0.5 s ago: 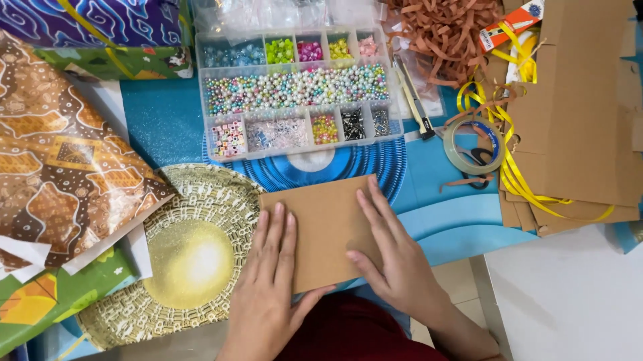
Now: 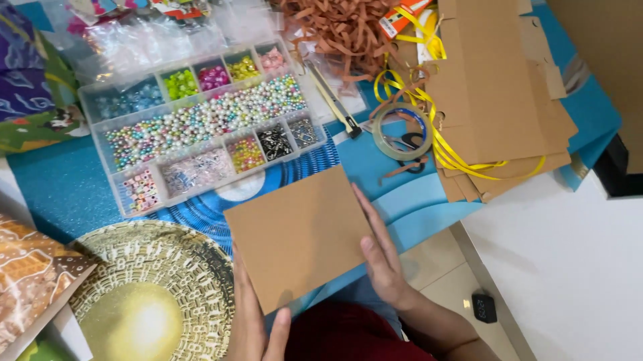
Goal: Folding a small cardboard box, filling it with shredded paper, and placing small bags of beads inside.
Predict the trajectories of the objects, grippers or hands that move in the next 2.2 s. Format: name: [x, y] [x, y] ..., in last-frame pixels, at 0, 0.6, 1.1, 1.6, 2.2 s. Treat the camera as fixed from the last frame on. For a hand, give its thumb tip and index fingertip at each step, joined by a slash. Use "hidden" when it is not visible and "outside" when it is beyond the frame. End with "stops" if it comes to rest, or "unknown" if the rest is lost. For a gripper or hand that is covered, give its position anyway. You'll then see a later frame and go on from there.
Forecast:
small brown cardboard box: [297, 238] [428, 143] [439, 140] [438, 139] [402, 161]
left hand: [285, 303]/[240, 246] [409, 189]/[378, 144] [414, 191]/[388, 148] [355, 266]/[324, 208] [121, 330]/[80, 310]
right hand: [363, 237]/[358, 189] [487, 147]/[483, 118] [417, 173]/[421, 154] [462, 153]/[452, 136] [393, 194]/[401, 185]

